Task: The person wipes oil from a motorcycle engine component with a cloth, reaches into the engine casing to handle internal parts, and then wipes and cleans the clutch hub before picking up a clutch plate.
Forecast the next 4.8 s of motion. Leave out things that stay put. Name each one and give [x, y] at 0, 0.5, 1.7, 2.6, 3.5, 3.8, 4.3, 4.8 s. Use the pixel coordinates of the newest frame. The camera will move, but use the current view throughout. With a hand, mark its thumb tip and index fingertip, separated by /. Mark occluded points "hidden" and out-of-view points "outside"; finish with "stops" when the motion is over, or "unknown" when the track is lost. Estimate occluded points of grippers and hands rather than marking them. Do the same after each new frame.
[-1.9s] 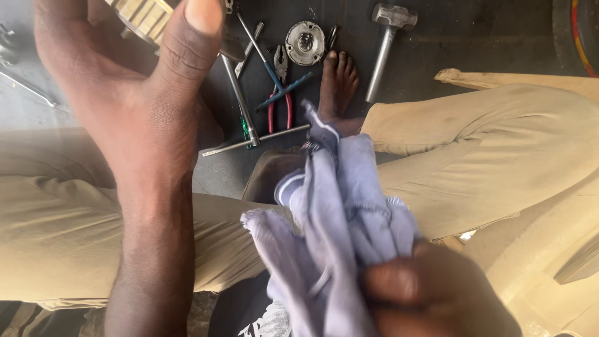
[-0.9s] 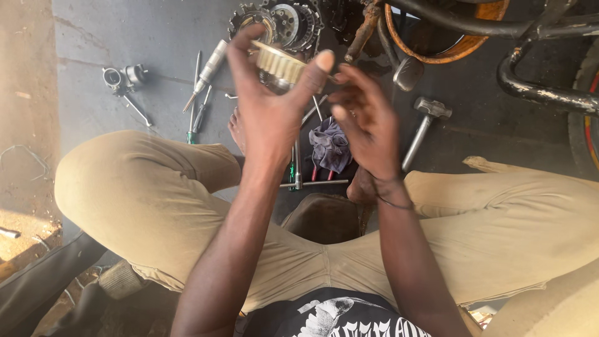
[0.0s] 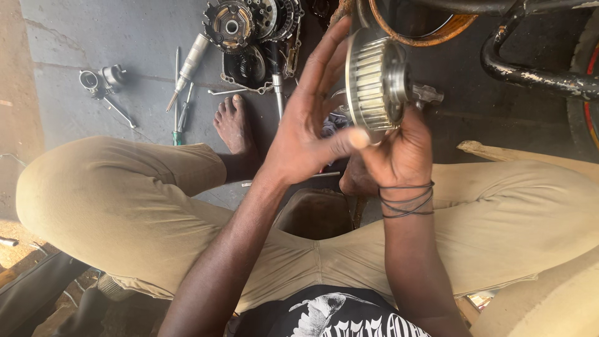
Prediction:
splined metal clutch hub: [376, 82] [290, 45] [295, 47] [326, 68] [350, 105] [375, 132] [348, 117] [368, 148]
lavender cloth rag: [335, 126] [335, 126] [343, 114] [351, 131] [384, 161] [426, 135] [489, 92] [406, 119]
left hand: [362, 137]/[330, 35] [306, 94]/[274, 11] [325, 96]/[251, 9] [331, 142]/[293, 14] [359, 169]/[362, 55] [363, 188]/[409, 100] [296, 140]/[365, 67] [353, 160]/[375, 104]
right hand: [406, 97]/[392, 84] [330, 100]/[316, 99] [348, 119]/[360, 100] [344, 132]/[340, 110] [394, 151]/[391, 131] [452, 116]/[457, 99] [562, 124]/[549, 73] [398, 152]/[417, 112]

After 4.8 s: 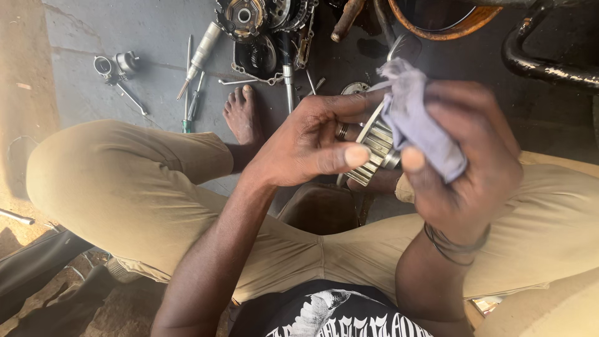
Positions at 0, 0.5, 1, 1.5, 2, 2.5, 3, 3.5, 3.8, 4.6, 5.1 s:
splined metal clutch hub: [376, 145] [362, 103] [345, 95] [339, 103] [331, 92] [326, 87] [331, 96] [347, 105] [337, 101] [338, 94] [335, 90]
lavender cloth rag: [416, 117] [372, 69] [347, 140] [335, 122] [325, 108] [317, 96] stops
round perforated silver plate: [278, 9] [278, 9] [278, 9] [278, 9] [278, 9] outside outside [266, 41] [256, 48] [264, 50] [264, 50]
left hand: [360, 157]/[385, 102] [364, 105]/[345, 71] [363, 101]/[324, 70] [361, 127]/[314, 64] [358, 127]/[309, 57] [354, 112]/[307, 56] [358, 125]/[314, 65] [370, 140]/[328, 70] [364, 134]/[318, 66] [362, 127]/[321, 66] [357, 121]/[315, 62]
right hand: [406, 150]/[427, 110] [392, 69]/[363, 64] [387, 61]/[352, 67] [341, 98]/[339, 96] [305, 29]/[305, 18] [292, 1]/outside outside [288, 38]/[288, 30] [276, 46]/[278, 40] [298, 13]/outside [297, 20]/[297, 6]

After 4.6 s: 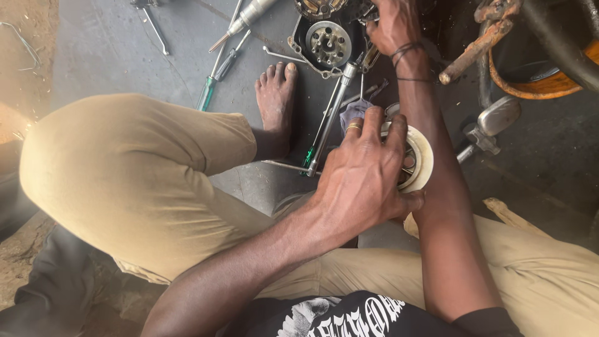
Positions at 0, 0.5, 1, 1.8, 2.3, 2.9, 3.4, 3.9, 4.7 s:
splined metal clutch hub: [402, 159] [400, 154] [402, 155] [395, 141] [400, 179] [426, 201] [447, 145] [389, 97] [408, 110]
stack of dark clutch plates: [371, 11] [365, 19] [360, 14] hidden hidden hidden [455, 86] [435, 89] [434, 89]
left hand: [414, 204]/[396, 121] [411, 195]/[391, 113] [416, 197]/[394, 120] [411, 189]/[384, 96] [420, 222]/[396, 111] [455, 252]/[419, 133] [451, 160]/[441, 95] [363, 82]/[382, 68] [384, 97]/[409, 79]
right hand: [367, 21]/outside [363, 27]/[369, 12] [366, 27]/[373, 17] unknown

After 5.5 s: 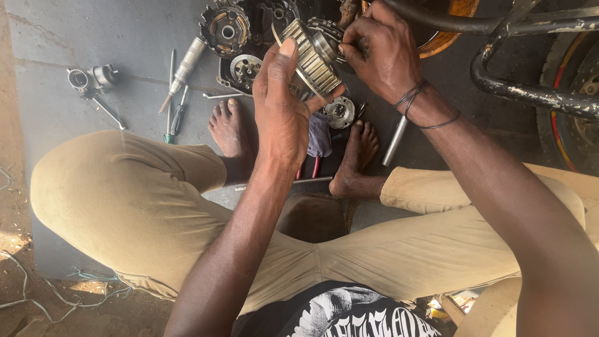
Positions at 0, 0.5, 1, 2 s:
splined metal clutch hub: [311, 58] [311, 59] [276, 43] [343, 120]
single toothed clutch plate ring: hidden hidden [332, 93] [442, 32]
left hand: [286, 51]/[310, 37] [285, 53]/[305, 33] [247, 53]/[275, 29] [339, 94]/[362, 77]
right hand: [342, 48]/[350, 42] [339, 53]/[346, 47] [352, 75]/[354, 68] [545, 2]/[531, 13]

